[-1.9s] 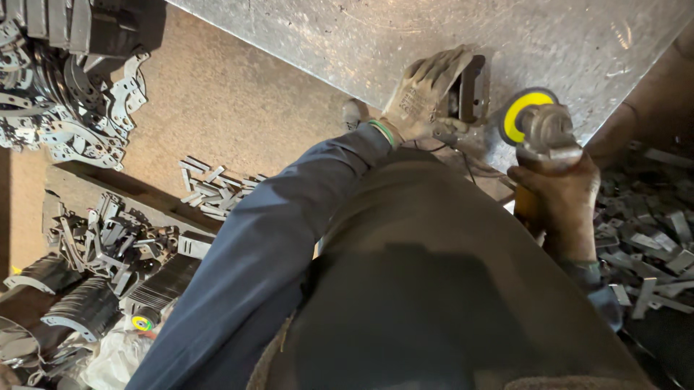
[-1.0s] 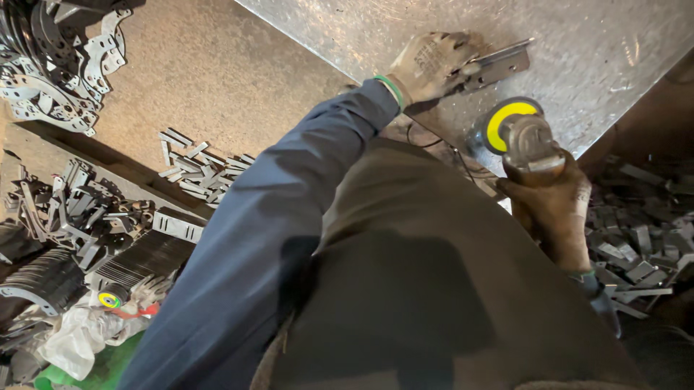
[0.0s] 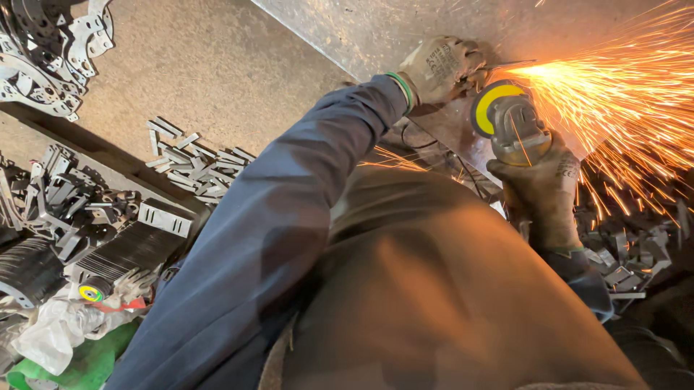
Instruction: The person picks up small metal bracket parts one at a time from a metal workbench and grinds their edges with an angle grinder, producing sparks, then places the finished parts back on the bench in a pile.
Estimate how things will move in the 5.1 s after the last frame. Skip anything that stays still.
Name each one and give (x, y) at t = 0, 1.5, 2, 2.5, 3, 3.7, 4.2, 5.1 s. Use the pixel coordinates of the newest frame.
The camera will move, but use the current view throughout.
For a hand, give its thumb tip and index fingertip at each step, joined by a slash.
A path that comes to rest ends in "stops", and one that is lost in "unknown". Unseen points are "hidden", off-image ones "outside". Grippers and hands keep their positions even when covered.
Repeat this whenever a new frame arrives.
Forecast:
angle grinder with yellow disc: (516, 130) (521, 128) (568, 161) (548, 180) (515, 156) (498, 135) (510, 100) (542, 86)
dark metal bracket with holes: (490, 74) (484, 73) (484, 95) (482, 99) (480, 100) (475, 99) (472, 104) (478, 102)
left hand: (471, 89)/(482, 58) (469, 89)/(483, 72) (455, 112)/(477, 86) (462, 139)/(501, 55) (460, 137)/(487, 53) (459, 137)/(480, 63) (456, 137)/(475, 70) (460, 137)/(474, 67)
right hand: (490, 165)/(533, 138) (493, 159)/(544, 126) (522, 184)/(545, 166) (504, 200)/(558, 184) (476, 188)/(535, 165) (465, 170)/(527, 146) (480, 138)/(540, 112) (499, 120)/(568, 94)

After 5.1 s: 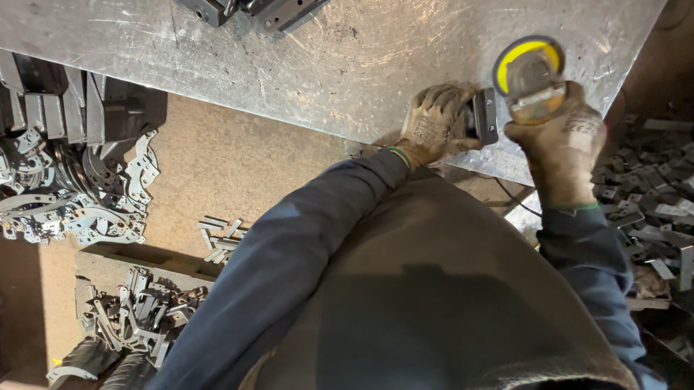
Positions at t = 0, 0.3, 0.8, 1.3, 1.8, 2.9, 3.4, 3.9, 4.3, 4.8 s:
angle grinder with yellow disc: (534, 86) (511, 98) (523, 116) (512, 145) (538, 180) (529, 136) (532, 133) (582, 156) (608, 186) (540, 161)
dark metal bracket with holes: (481, 117) (476, 118) (478, 117) (478, 114) (483, 118) (481, 119) (482, 120) (476, 127) (476, 123) (486, 132)
left hand: (477, 151)/(466, 90) (476, 149)/(471, 88) (475, 147)/(468, 87) (481, 111)/(468, 86) (480, 106)/(465, 80) (462, 99)/(463, 96) (458, 104)/(471, 98) (464, 120)/(469, 94) (467, 130)/(458, 112) (481, 138)/(477, 108)
right hand: (507, 126)/(561, 83) (491, 134)/(538, 95) (499, 157)/(543, 122) (491, 183)/(541, 144) (511, 212)/(565, 182) (506, 177)/(551, 143) (510, 175)/(549, 143) (538, 179)/(559, 158) (566, 204)/(595, 187) (513, 195)/(560, 167)

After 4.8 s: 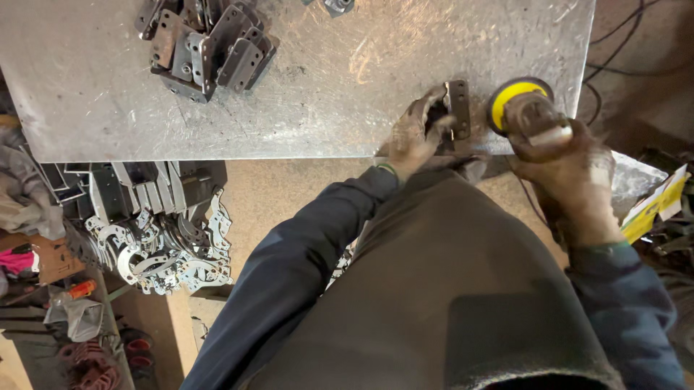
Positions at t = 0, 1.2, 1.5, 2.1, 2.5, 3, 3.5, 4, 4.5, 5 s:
angle grinder with yellow disc: (535, 122) (485, 74) (495, 62) (512, 97) (504, 138) (510, 140) (506, 158) (514, 142) (557, 143) (636, 139)
dark metal bracket with holes: (454, 112) (459, 109) (461, 107) (459, 110) (457, 111) (459, 114) (458, 111) (458, 114) (464, 113) (473, 111)
left hand: (450, 119)/(437, 91) (450, 102)/(446, 88) (452, 104)/(446, 85) (453, 104)/(444, 85) (455, 102)/(444, 84) (455, 102)/(443, 87) (455, 100)/(443, 86) (455, 103)/(446, 89) (456, 104)/(451, 84) (453, 130)/(448, 118)
right hand: (513, 167)/(564, 122) (474, 115)/(516, 69) (481, 106)/(519, 65) (497, 142)/(536, 99) (494, 181)/(536, 133) (488, 177)/(539, 133) (494, 200)/(534, 153) (499, 186)/(541, 138) (533, 181)/(557, 147) (595, 173)/(614, 141)

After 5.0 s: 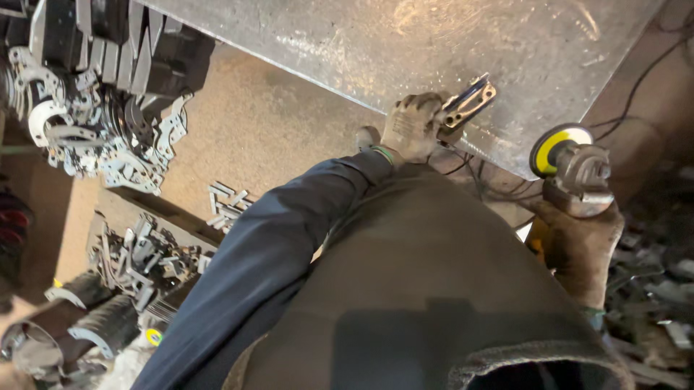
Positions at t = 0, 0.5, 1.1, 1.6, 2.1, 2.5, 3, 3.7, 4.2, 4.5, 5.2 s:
angle grinder with yellow disc: (579, 177) (594, 176) (604, 173) (631, 180) (615, 185) (602, 183) (584, 196) (579, 196) (580, 195) (587, 197) (597, 169)
dark metal bracket with holes: (466, 106) (461, 99) (464, 99) (482, 83) (493, 104) (529, 138) (527, 141) (519, 140) (506, 136) (460, 129) (513, 156)
left hand: (443, 116)/(444, 102) (444, 99)/(439, 88) (452, 98)/(455, 79) (464, 87)/(471, 62) (478, 96)/(487, 74) (504, 150)/(524, 121) (511, 161)/(523, 124) (515, 167)/(511, 124) (505, 138)/(499, 111) (452, 115)/(453, 94) (509, 146)/(515, 128)
right hand: (537, 194)/(562, 174) (554, 205)/(578, 179) (566, 203)/(589, 179) (581, 207)/(599, 190) (570, 208)/(592, 189) (563, 210)/(579, 188) (556, 227)/(571, 200) (549, 222)/(567, 196) (548, 224)/(562, 198) (551, 222)/(568, 197) (557, 205)/(585, 174)

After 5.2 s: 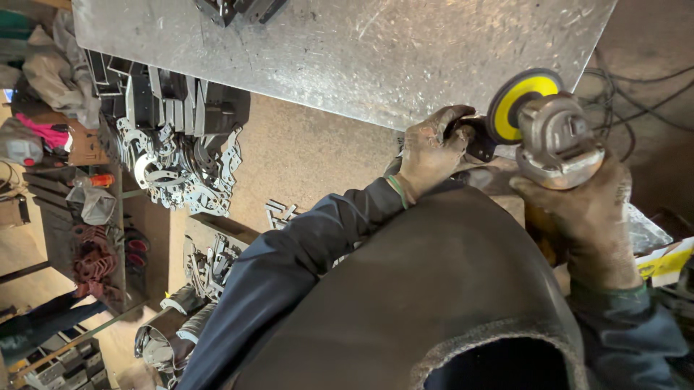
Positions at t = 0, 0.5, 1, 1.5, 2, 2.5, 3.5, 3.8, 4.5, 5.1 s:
angle grinder with yellow disc: (555, 139) (566, 149) (585, 161) (587, 167) (568, 172) (561, 178) (566, 170) (560, 151) (554, 173) (595, 169)
dark metal bracket with holes: (473, 139) (478, 138) (454, 120) (466, 127) (482, 147) (486, 140) (455, 125) (469, 128) (463, 124) (433, 118)
left hand: (466, 129)/(470, 109) (468, 130)/(472, 114) (439, 111)/(439, 87) (454, 120)/(459, 106) (469, 152)/(478, 124) (476, 156)/(477, 117) (450, 118)/(442, 106) (461, 130)/(454, 113) (453, 123)/(448, 108) (436, 105)/(455, 105)
right hand: (516, 184)/(547, 145) (530, 195)/(545, 162) (541, 194)/(554, 177) (545, 203)/(567, 177) (531, 214)/(550, 182) (529, 216)/(543, 188) (528, 203)/(559, 183) (523, 194)/(540, 162) (520, 205)/(544, 178) (545, 200)/(568, 176)

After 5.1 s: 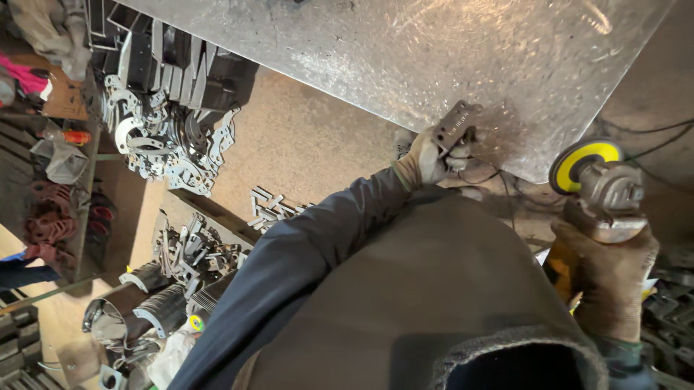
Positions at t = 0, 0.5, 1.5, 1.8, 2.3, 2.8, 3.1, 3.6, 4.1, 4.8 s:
angle grinder with yellow disc: (607, 198) (613, 196) (506, 148) (473, 132) (428, 119) (432, 115) (426, 106) (439, 108) (489, 148) (540, 154)
dark metal bracket with holes: (455, 128) (465, 123) (439, 135) (433, 134) (419, 139) (425, 139) (421, 135) (421, 134) (439, 134) (442, 92)
left hand: (460, 116)/(480, 119) (459, 114)/(474, 121) (426, 141)/(425, 145) (425, 140)/(425, 143) (418, 142)/(417, 146) (425, 136)/(424, 136) (419, 132)/(421, 128) (423, 135)/(420, 133) (423, 144)/(419, 143) (432, 101)/(432, 82)
right hand: (556, 221)/(580, 201) (564, 222)/(588, 206) (472, 181)/(519, 158) (444, 162)/(495, 135) (415, 152)/(448, 107) (413, 146)/(452, 108) (414, 147)/(443, 95) (427, 146)/(457, 102) (463, 179)/(495, 159) (492, 184)/(526, 159)

